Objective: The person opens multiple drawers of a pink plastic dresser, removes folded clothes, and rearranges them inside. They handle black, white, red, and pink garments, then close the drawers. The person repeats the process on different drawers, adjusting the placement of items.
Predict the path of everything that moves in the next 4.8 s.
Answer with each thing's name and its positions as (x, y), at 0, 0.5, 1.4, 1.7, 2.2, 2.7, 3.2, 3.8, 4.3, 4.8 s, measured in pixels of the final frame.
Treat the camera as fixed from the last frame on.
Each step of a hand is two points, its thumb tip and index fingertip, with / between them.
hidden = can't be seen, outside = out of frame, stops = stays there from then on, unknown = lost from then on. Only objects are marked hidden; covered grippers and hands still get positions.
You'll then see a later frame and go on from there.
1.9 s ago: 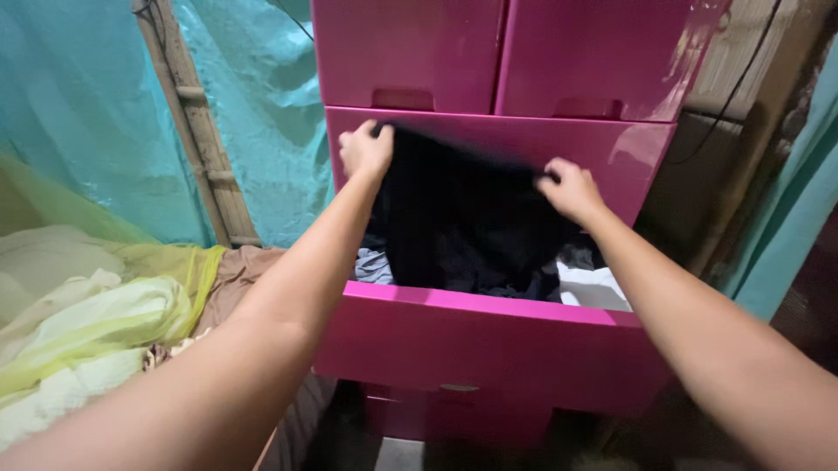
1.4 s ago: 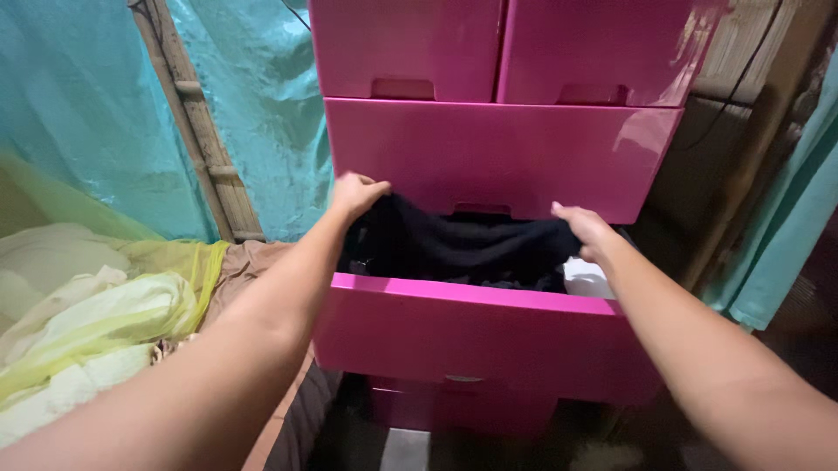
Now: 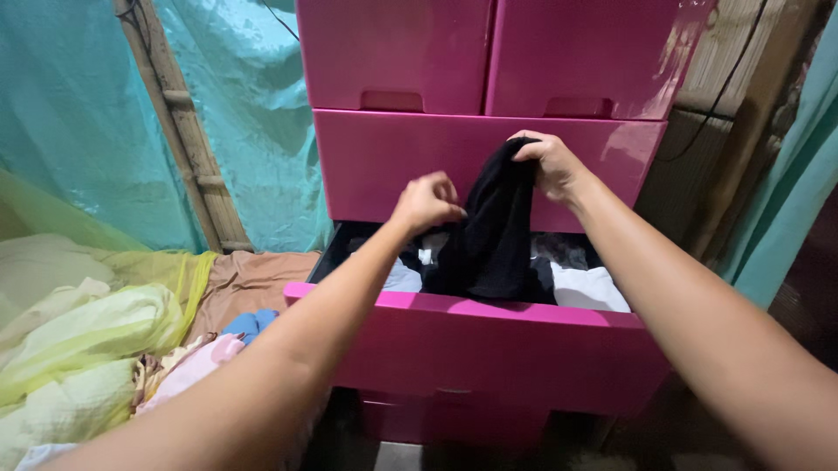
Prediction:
black garment: (491, 229) (497, 228) (485, 203) (488, 263) (468, 262) (465, 252) (386, 253) (389, 269) (399, 263) (375, 263)
left hand: (457, 216)/(448, 196) (460, 209)/(451, 199) (446, 154)/(441, 141) (439, 248)/(435, 236) (445, 282)/(428, 281) (443, 220)/(454, 243) (378, 235)/(383, 238) (361, 281)/(357, 281) (410, 287)/(398, 275) (451, 288)/(445, 283)
right hand: (518, 154)/(509, 148) (535, 156)/(525, 148) (546, 161)/(550, 141) (539, 249)/(531, 239) (486, 260)/(490, 221) (460, 242)/(459, 229) (482, 261)/(484, 235) (510, 275)/(516, 264) (497, 306)/(495, 284) (506, 256)/(512, 238)

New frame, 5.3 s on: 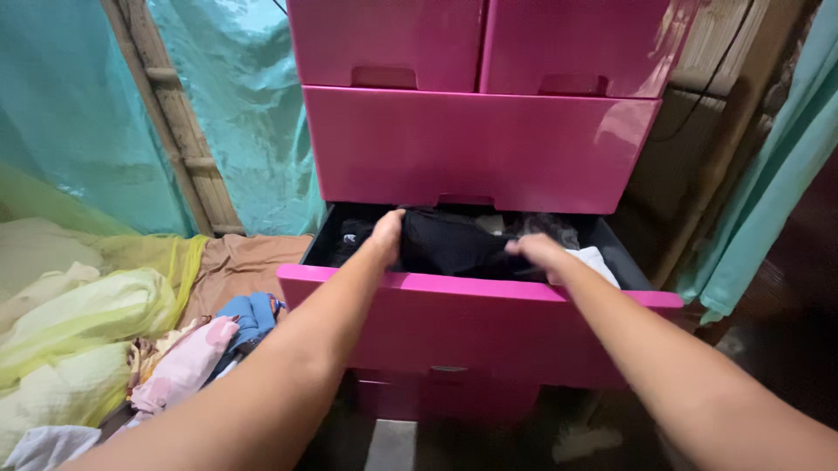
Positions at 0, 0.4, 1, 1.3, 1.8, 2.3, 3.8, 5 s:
dark navy garment: (452, 243) (476, 246) (493, 250) (474, 218) (457, 228) (436, 197) (372, 247) (372, 247)
left hand: (408, 210)/(425, 220) (417, 226)/(397, 227) (477, 244)/(470, 238) (477, 142)/(473, 145) (415, 164)/(419, 173) (371, 116)/(373, 126) (385, 280)/(380, 269) (440, 296)/(439, 272)
right hand: (507, 247)/(508, 247) (534, 197)/(533, 202) (504, 236)/(498, 218) (503, 227)/(502, 217) (508, 223)/(508, 219) (484, 165)/(490, 156) (472, 265)/(474, 280) (504, 279)/(501, 263)

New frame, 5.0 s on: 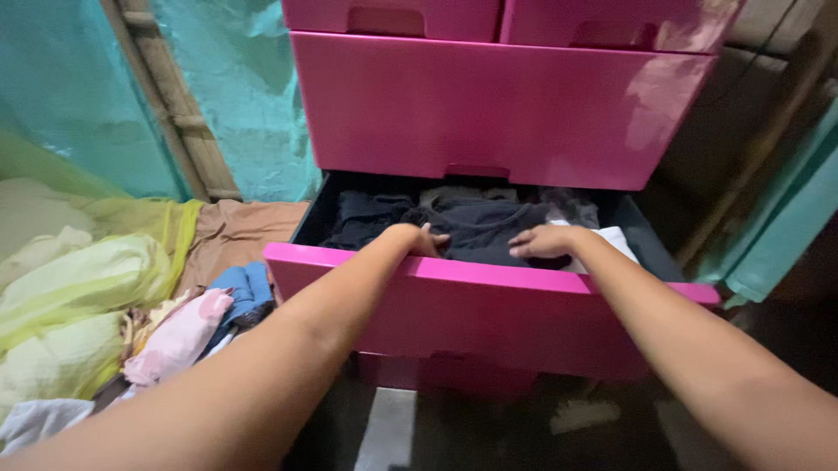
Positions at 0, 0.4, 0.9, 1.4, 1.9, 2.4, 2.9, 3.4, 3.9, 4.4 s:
charcoal T-shirt: (478, 232) (506, 243) (529, 288) hidden (516, 260) stops
folded white garment: (606, 246) (606, 246) (606, 246) (606, 246) (585, 262) (588, 214) (504, 188) (485, 243) (492, 247) (492, 247)
left hand: (446, 270)/(445, 245) (462, 266)/(462, 250) (445, 251)/(453, 242) (473, 241)/(446, 253) (477, 282)/(488, 262) (498, 237)/(476, 245) (465, 175)/(476, 183) (432, 245)/(423, 205) (486, 271)/(483, 280) (466, 272)/(461, 274)
right hand: (513, 255)/(511, 237) (524, 260)/(516, 246) (533, 263)/(518, 250) (532, 236)/(531, 265) (576, 273)/(584, 271) (581, 175)/(589, 183) (537, 150)/(525, 158) (556, 246)/(566, 250) (577, 273)/(590, 271) (570, 251)/(588, 253)

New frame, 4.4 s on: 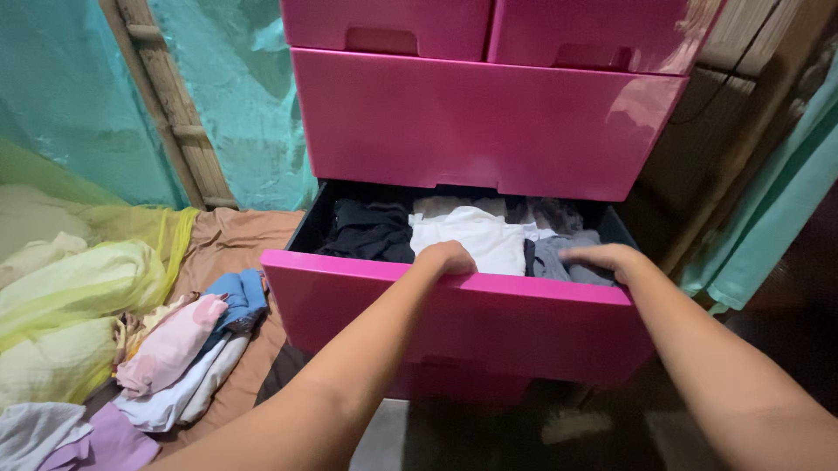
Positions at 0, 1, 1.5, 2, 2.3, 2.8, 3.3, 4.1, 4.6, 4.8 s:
charcoal T-shirt: (529, 258) (529, 258) (529, 258) (529, 258) (529, 258) (529, 258) (529, 258) (465, 251) (473, 251) (473, 250)
folded white garment: (471, 238) (471, 238) (471, 238) (416, 231) (437, 240) (527, 252) stops
folded gray garment: (570, 258) (468, 233) (461, 239) (458, 239) (478, 235) (558, 252) (559, 248) (573, 252) stops
left hand: (461, 276)/(456, 278) (438, 236)/(424, 185) (404, 271)/(394, 237) (359, 256)/(388, 257) (332, 212)/(369, 226) (329, 233)/(373, 236) (349, 230)/(382, 229) (425, 263)/(414, 252) (438, 257)/(448, 240) (434, 259)/(439, 238)
right hand: (563, 257)/(580, 260) (492, 235)/(506, 220) (487, 248)/(509, 241) (468, 242)/(491, 244) (497, 228)/(509, 221) (586, 257)/(602, 227) (536, 282)/(544, 254) (493, 251)/(512, 280) (503, 267)/(493, 231) (509, 265)/(507, 253)

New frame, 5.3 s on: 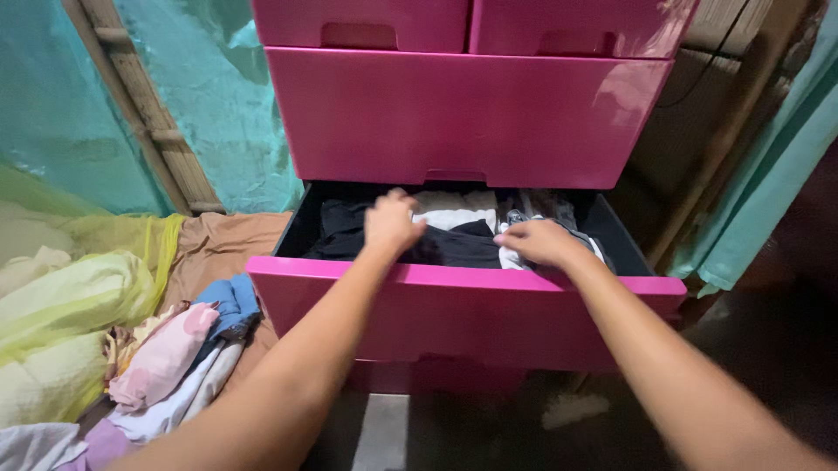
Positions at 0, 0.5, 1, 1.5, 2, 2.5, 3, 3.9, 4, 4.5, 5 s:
pink drawer of dark and white clothes: (461, 318) (463, 326) (469, 319) (473, 308) (470, 278) (463, 232) (478, 190) stops
pink drawer of colorful clothes: hidden hidden hidden hidden hidden (451, 293) (451, 293) (468, 289) (478, 304) (489, 346) (480, 360)
folded red garment: hidden hidden hidden hidden hidden hidden hidden hidden (475, 260) (475, 260) (480, 284)
left hand: (423, 226)/(410, 210) (355, 259)/(326, 216) (359, 243)/(322, 196) (360, 230)/(327, 183) (364, 196)/(337, 153) (376, 158)/(343, 122) (376, 166)/(358, 155) (477, 291)/(443, 239) (478, 305)/(442, 238) (472, 331)/(446, 297) (453, 320)/(437, 326)
right hand: (500, 240)/(506, 238) (549, 274)/(564, 247) (572, 258)/(586, 221) (562, 244)/(581, 207) (549, 209)/(561, 173) (539, 172)/(557, 136) (548, 188)/(566, 176) (510, 295)/(469, 308) (513, 313)/(471, 331) (524, 363)/(484, 378) (524, 297)/(556, 301)

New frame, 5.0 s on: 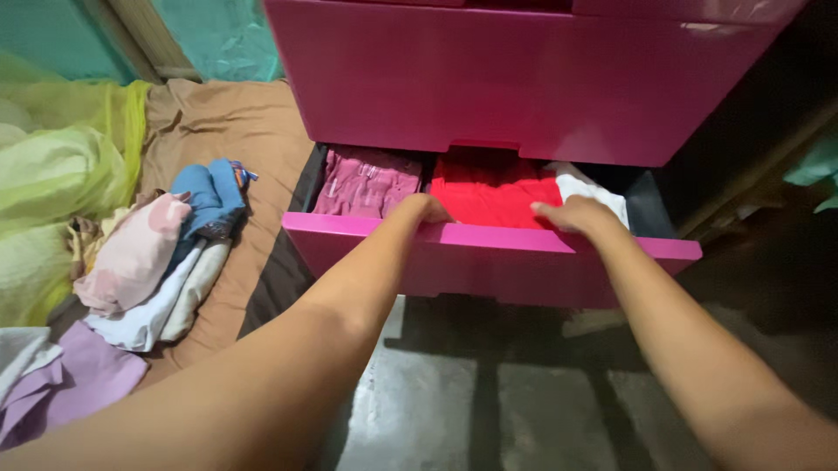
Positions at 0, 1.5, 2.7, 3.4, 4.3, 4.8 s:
crumpled white garment: (596, 196) (571, 207) (578, 200) (587, 194) (590, 216) (590, 216)
left hand: (458, 224)/(441, 228) (437, 211)/(424, 197) (441, 212)/(425, 201) (389, 182)/(345, 174) (386, 197)/(338, 194) (390, 177)/(375, 173)
right hand: (534, 207)/(566, 212) (557, 209)/(581, 195) (566, 225)/(561, 200) (550, 217)/(563, 202) (445, 218)/(459, 224) (445, 216)/(461, 223)

